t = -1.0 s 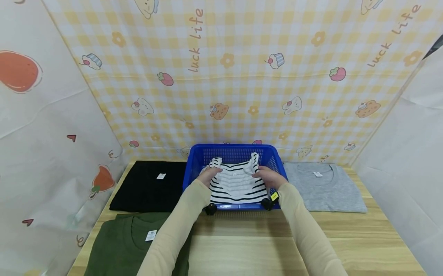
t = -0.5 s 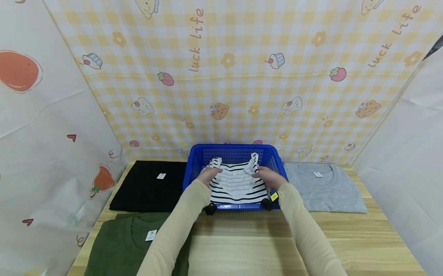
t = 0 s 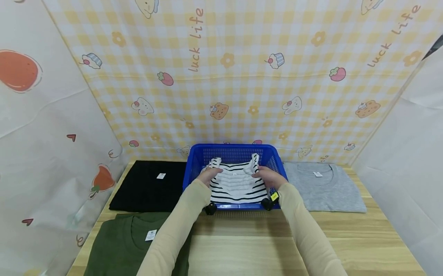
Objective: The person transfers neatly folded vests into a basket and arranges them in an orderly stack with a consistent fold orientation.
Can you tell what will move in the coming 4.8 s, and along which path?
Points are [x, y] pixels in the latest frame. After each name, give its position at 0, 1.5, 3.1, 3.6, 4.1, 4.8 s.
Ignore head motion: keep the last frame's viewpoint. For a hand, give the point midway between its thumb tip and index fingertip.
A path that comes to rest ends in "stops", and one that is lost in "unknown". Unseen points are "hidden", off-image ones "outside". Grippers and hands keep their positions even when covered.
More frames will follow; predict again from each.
left hand: [212, 170] [211, 168] [127, 214] [102, 229] [107, 239] [109, 240]
right hand: [253, 172] [254, 167] [198, 236] [187, 242] [183, 239] [178, 238]

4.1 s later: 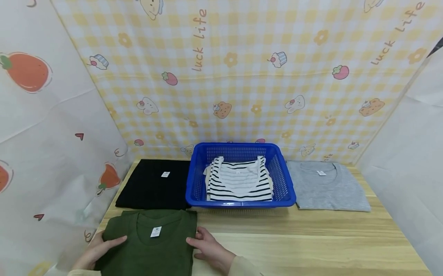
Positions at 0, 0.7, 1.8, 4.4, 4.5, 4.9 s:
folded olive green shirt: [147, 246] [148, 246] [147, 247] [149, 228] [153, 225] [169, 215]
right hand: [187, 236] [183, 235] [176, 239] [186, 209] [190, 206] [206, 197]

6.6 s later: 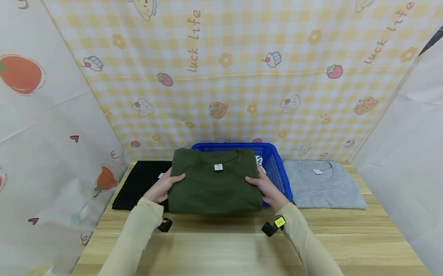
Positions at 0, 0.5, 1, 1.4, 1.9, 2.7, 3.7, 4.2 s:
folded olive green shirt: [215, 182] [223, 177] [231, 172] [233, 171] [234, 170] [234, 175] [234, 178] [234, 179]
left hand: [181, 168] [189, 163] [198, 160] [200, 158] [202, 157] [204, 161] [206, 165] [207, 167]
right hand: [247, 169] [253, 164] [257, 160] [259, 158] [260, 158] [258, 162] [259, 165] [260, 167]

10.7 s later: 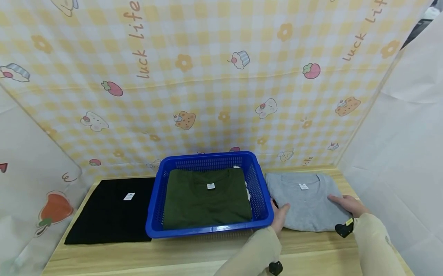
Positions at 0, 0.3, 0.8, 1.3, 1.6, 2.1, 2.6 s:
folded gray shirt: [309, 202] [309, 203] [309, 204] [311, 205] [313, 206] [314, 206] [319, 205]
right hand: [332, 200] [331, 199] [333, 197] [337, 198] [338, 199] [340, 198] [344, 197]

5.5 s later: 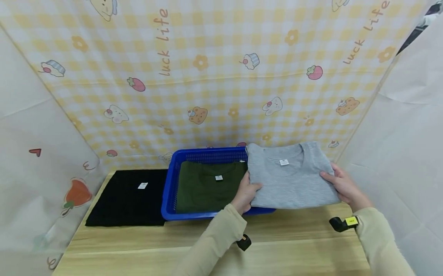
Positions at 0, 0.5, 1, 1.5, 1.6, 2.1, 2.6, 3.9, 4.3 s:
folded gray shirt: [290, 177] [279, 177] [266, 176] [253, 174] [251, 174] [241, 174] [232, 175] [221, 176] [219, 176]
left hand: [256, 175] [243, 174] [229, 174] [217, 174] [215, 174] [205, 175] [197, 175] [185, 178] [184, 178]
right hand: [319, 167] [307, 168] [294, 166] [282, 164] [279, 164] [269, 163] [261, 164] [249, 165] [247, 166]

